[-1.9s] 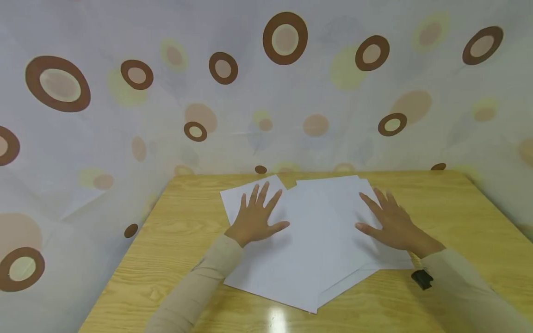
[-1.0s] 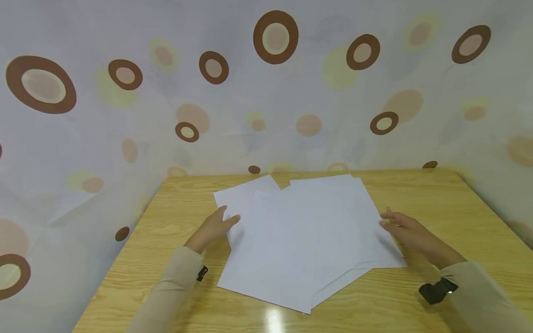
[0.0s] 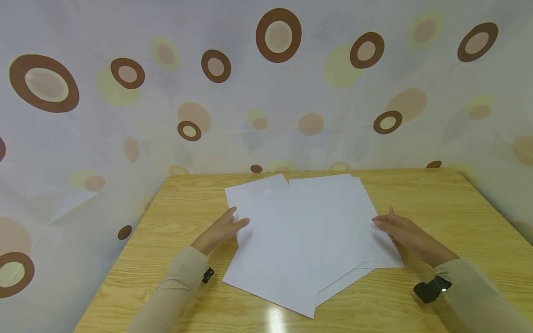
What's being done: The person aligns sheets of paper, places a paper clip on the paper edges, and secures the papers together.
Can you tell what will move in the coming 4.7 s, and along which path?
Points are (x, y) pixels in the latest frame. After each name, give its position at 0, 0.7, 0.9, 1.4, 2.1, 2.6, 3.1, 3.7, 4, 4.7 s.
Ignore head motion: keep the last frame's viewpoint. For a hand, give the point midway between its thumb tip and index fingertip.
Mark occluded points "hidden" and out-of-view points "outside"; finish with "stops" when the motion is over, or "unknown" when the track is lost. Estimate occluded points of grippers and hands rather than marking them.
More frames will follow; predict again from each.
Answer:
left hand: (248, 211) (252, 211) (246, 206) (247, 202) (258, 216) (261, 218) (261, 219) (262, 216) (258, 216) (267, 220)
right hand: (375, 219) (373, 219) (376, 214) (372, 204) (369, 206) (373, 210) (373, 213) (372, 213) (375, 209) (369, 214)

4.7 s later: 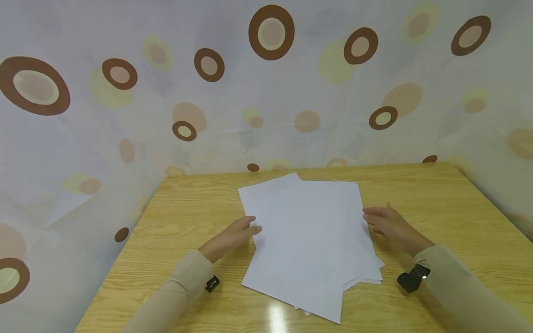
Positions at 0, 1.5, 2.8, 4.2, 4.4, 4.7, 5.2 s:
left hand: (264, 219) (268, 228) (279, 226) stops
right hand: (365, 210) (365, 218) (358, 216) (354, 214) unknown

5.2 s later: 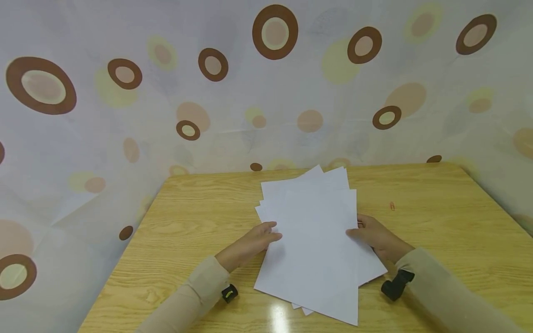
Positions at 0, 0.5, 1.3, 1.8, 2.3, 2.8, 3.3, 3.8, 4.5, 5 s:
stack of white paper sheets: (314, 240) (314, 236) (312, 231) (311, 228) (310, 220) (311, 195) (316, 160) (320, 150) (317, 176) (318, 178)
right hand: (349, 223) (349, 220) (351, 217) (351, 214) (349, 211) (352, 197) (359, 183) (367, 180) (360, 195) (358, 196)

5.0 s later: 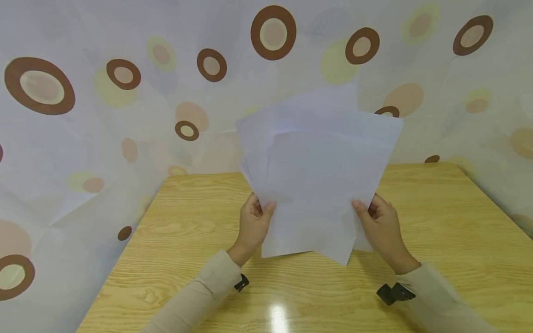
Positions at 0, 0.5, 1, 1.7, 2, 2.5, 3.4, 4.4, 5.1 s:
stack of white paper sheets: (316, 178) (319, 166) (315, 178) (319, 171) (318, 174) (321, 180) (322, 182) (320, 197) (318, 194)
left hand: (280, 195) (280, 188) (280, 191) (281, 186) (282, 190) (289, 197) (289, 197) (279, 173) (292, 176)
right hand: (356, 196) (361, 193) (356, 197) (358, 196) (356, 199) (356, 200) (359, 197) (364, 175) (348, 182)

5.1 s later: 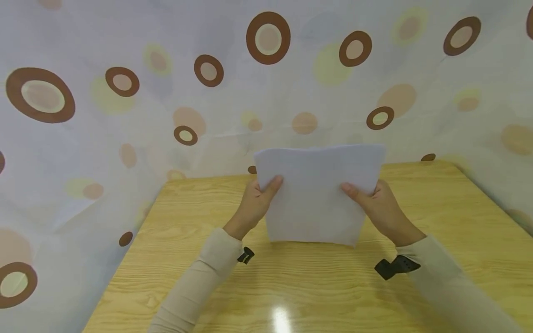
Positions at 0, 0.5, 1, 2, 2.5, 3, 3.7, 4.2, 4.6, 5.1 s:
right hand: (344, 182) (343, 190) (348, 179) (343, 173) (341, 177) (341, 179) (340, 180) (348, 183) (375, 179) (385, 199)

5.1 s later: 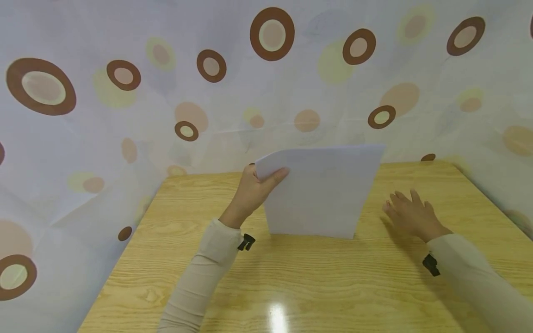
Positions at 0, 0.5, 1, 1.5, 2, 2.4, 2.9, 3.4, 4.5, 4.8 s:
left hand: (293, 171) (293, 172) (292, 174) (292, 173) (293, 172) (293, 173) (293, 173) (292, 174) (274, 163) (272, 161)
right hand: (386, 198) (381, 204) (380, 206) (377, 213) (371, 227) (373, 245) (374, 250) (378, 240) (377, 241) (375, 244)

